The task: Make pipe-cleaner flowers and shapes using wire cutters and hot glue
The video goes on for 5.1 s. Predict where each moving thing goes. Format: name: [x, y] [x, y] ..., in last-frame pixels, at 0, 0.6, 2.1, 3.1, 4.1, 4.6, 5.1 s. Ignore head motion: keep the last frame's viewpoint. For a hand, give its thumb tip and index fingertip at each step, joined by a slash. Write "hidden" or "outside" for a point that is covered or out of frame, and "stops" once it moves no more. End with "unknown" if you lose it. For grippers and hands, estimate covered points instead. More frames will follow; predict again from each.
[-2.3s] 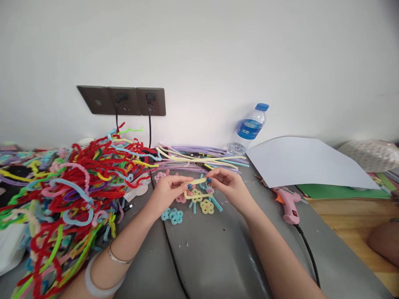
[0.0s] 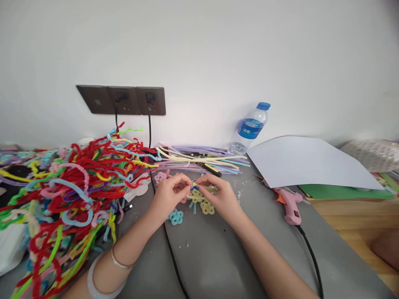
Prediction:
right hand: [199, 186]/[196, 186] [202, 183]/[201, 186] [199, 183]/[197, 187] [202, 181]/[208, 192] [209, 177]/[210, 178] [205, 181]/[204, 179] [207, 183]/[212, 193]

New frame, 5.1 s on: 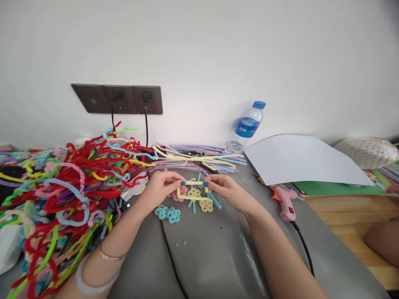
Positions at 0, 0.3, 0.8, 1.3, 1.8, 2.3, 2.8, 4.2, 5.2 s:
pale yellow bent pipe cleaner: [193, 190] [193, 187] [195, 195] [193, 209] [195, 188] [192, 189] [193, 189] [193, 189] [202, 176]
left hand: [186, 182]/[186, 184] [185, 181]/[185, 182] [186, 185]/[188, 188] [191, 189]/[192, 189] [190, 183]/[187, 185] [190, 180]/[184, 184] [189, 179]/[185, 182] [186, 177]/[185, 179] [193, 190]/[194, 186]
right hand: [203, 181]/[208, 191] [203, 175]/[206, 185] [201, 180]/[202, 188] [193, 201]/[196, 205] [198, 185]/[202, 190] [196, 187]/[200, 191] [195, 186]/[200, 190] [199, 178]/[199, 181] [205, 171]/[200, 173]

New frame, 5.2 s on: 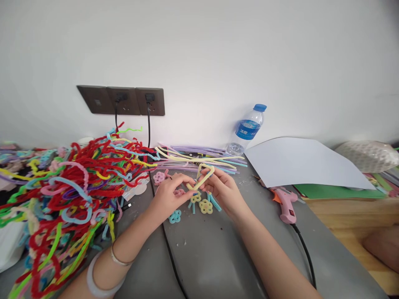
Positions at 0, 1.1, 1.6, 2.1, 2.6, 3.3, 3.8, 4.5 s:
pale yellow bent pipe cleaner: [203, 177] [202, 179] [197, 194] [192, 193] [192, 192] [196, 197] [195, 182] [195, 185]
left hand: [194, 191]/[195, 186] [194, 192]/[196, 192] [195, 186]/[191, 189] [190, 182]/[186, 186] [193, 195]/[194, 177] [194, 184]/[190, 184] [188, 182]/[186, 184] [187, 182]/[187, 184]
right hand: [207, 172]/[201, 174] [208, 172]/[203, 173] [197, 182]/[191, 179] [193, 189]/[192, 188] [197, 185]/[195, 185] [195, 181]/[196, 186] [204, 170]/[203, 174] [198, 176]/[201, 179]

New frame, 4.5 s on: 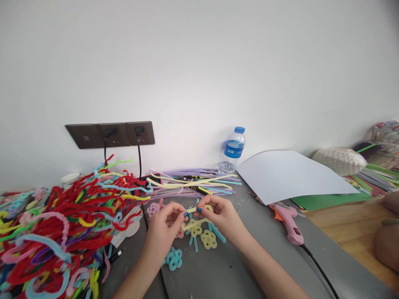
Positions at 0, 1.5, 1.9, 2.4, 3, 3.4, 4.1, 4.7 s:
pale yellow bent pipe cleaner: [193, 216] [191, 216] [191, 217] [191, 220] [191, 213] [192, 216] [192, 226] [192, 228]
left hand: [184, 214]/[185, 216] [192, 214]/[190, 219] [193, 217]/[191, 221] [196, 220]/[191, 224] [192, 213]/[191, 217] [194, 216]/[191, 216] [192, 218]/[190, 217] [189, 217]/[192, 218]
right hand: [196, 206]/[199, 208] [200, 207]/[198, 216] [199, 210]/[197, 218] [198, 212]/[196, 221] [201, 208]/[198, 214] [198, 211]/[196, 216] [196, 213]/[196, 219] [195, 214]/[196, 222]

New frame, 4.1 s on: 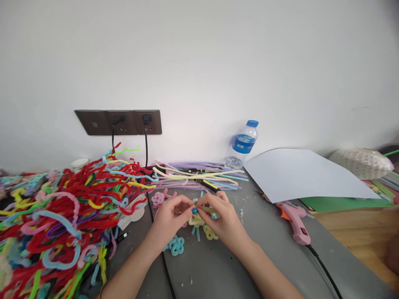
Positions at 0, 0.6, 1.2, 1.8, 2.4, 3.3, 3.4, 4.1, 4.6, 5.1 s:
pale yellow bent pipe cleaner: [196, 217] [196, 218] [197, 209] [196, 219] [193, 203] [189, 207] [191, 204] [195, 197] [192, 199] [191, 199]
left hand: [196, 209]/[194, 208] [193, 207]/[196, 209] [189, 198]/[186, 203] [196, 205]/[192, 209] [190, 207]/[192, 201] [192, 208]/[196, 203] [190, 206]/[194, 202] [183, 201]/[184, 194] [178, 197]/[180, 198] [182, 200]/[183, 195]
right hand: [200, 205]/[200, 210] [199, 205]/[200, 213] [203, 201]/[201, 204] [199, 206]/[197, 210] [205, 196]/[204, 199] [199, 204]/[201, 206] [202, 202]/[204, 205] [206, 195]/[208, 200] [200, 200]/[206, 205] [199, 201]/[204, 206]

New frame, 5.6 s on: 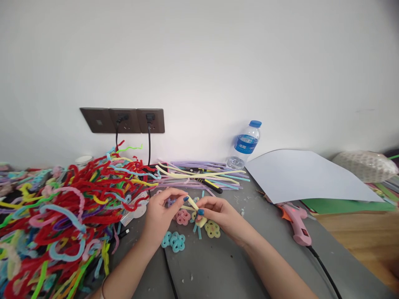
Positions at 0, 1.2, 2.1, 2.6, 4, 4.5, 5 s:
pale yellow bent pipe cleaner: [194, 206] [196, 202] [195, 202] [195, 203] [203, 185] [207, 186] [210, 186]
left hand: [183, 196]/[187, 196] [191, 196]/[192, 198] [189, 193]/[189, 196] [188, 193]/[190, 196] [193, 197]/[187, 199] [197, 202]/[189, 202] [188, 191]/[186, 197]
right hand: [197, 209]/[194, 211] [200, 204]/[202, 208] [199, 204]/[203, 208] [199, 203]/[203, 208] [210, 191]/[213, 197] [214, 188]/[217, 195] [215, 188]/[216, 194]

